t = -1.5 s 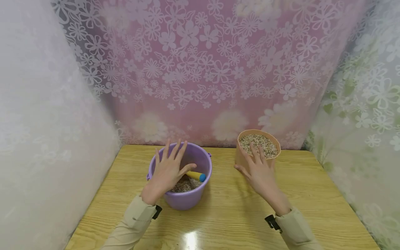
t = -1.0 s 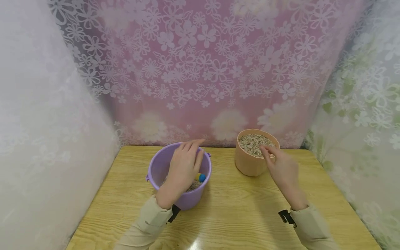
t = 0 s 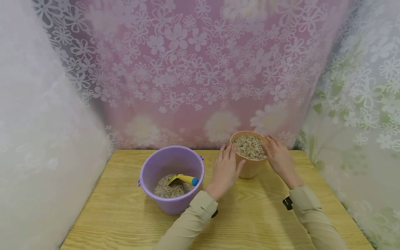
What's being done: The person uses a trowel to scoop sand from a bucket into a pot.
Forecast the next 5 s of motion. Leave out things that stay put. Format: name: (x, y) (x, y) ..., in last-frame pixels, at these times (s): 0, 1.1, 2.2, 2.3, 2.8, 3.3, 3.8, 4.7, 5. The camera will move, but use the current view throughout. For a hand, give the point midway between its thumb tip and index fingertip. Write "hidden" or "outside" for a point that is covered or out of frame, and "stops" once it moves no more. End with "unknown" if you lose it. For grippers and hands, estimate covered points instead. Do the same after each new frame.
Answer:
peach plastic flower pot: (249, 153) (249, 153) (249, 157) (249, 157) (248, 161) (248, 162) (248, 163) (246, 169) (246, 171)
left hand: (244, 152) (242, 146) (240, 147) (240, 148) (238, 150) (238, 152) (237, 152) (234, 159) (233, 161)
right hand: (267, 140) (267, 145) (269, 147) (269, 147) (269, 151) (268, 154) (268, 155) (266, 162) (266, 165)

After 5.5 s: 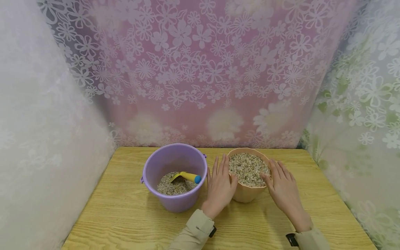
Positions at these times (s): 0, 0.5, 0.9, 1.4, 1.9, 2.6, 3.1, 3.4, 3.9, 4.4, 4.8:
peach plastic flower pot: (249, 174) (249, 175) (249, 175) (246, 179) (244, 182) (244, 183) (240, 184) stops
yellow trowel with blue handle tip: (185, 176) (185, 176) (185, 176) (185, 176) (185, 176) (185, 176) (185, 176) (185, 176) (185, 176) (190, 179) (195, 180)
right hand: (269, 168) (268, 161) (268, 160) (265, 165) (264, 169) (264, 169) (260, 171) (260, 172) (254, 167) (220, 167) (204, 170)

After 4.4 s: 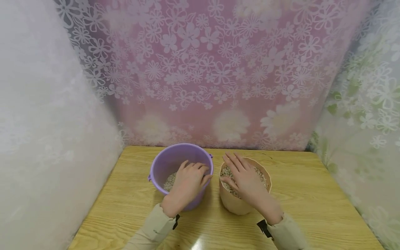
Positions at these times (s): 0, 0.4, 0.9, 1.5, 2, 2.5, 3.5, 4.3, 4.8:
yellow trowel with blue handle tip: (197, 177) (201, 179) (196, 170) (176, 170) (173, 170) (175, 173) (176, 173) (179, 165) (173, 168)
left hand: (215, 173) (209, 177) (202, 171) (173, 165) (172, 163) (172, 164) (172, 166) (174, 159) (171, 157)
right hand: (226, 167) (210, 170) (210, 170) unknown

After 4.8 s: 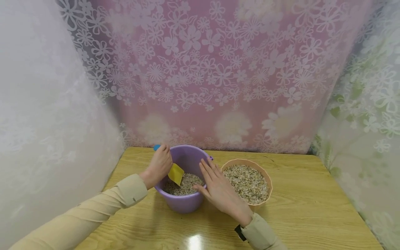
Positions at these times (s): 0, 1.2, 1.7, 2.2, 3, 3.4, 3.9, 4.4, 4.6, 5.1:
yellow trowel with blue handle tip: (173, 169) (181, 176) (185, 180) (186, 174) (177, 167) (176, 168) (176, 168) (180, 165) (182, 163) (198, 160)
left hand: (172, 158) (178, 170) (183, 175) (181, 170) (169, 166) (167, 167) (167, 166) (171, 164) (173, 163) (188, 159)

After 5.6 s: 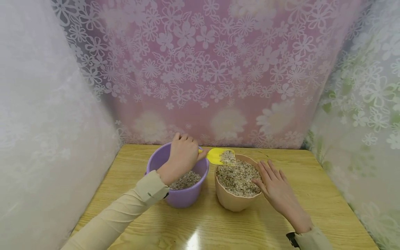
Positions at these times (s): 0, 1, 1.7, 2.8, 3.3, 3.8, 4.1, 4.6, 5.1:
yellow trowel with blue handle tip: (214, 156) (229, 167) (222, 167) (187, 155) (173, 161) (166, 168) (168, 172) (172, 173) (174, 174)
left hand: (205, 153) (223, 165) (215, 156) (180, 152) (169, 158) (164, 157) (168, 162) (175, 164) (177, 163)

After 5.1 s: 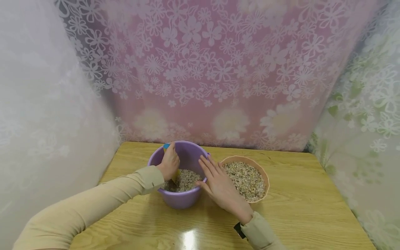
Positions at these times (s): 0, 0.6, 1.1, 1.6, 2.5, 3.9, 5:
yellow trowel with blue handle tip: (175, 174) (177, 173) (181, 173) (183, 172) (181, 163) (174, 168) (177, 165)
left hand: (178, 163) (178, 165) (179, 166) (181, 168) (175, 162) (165, 170) (168, 168)

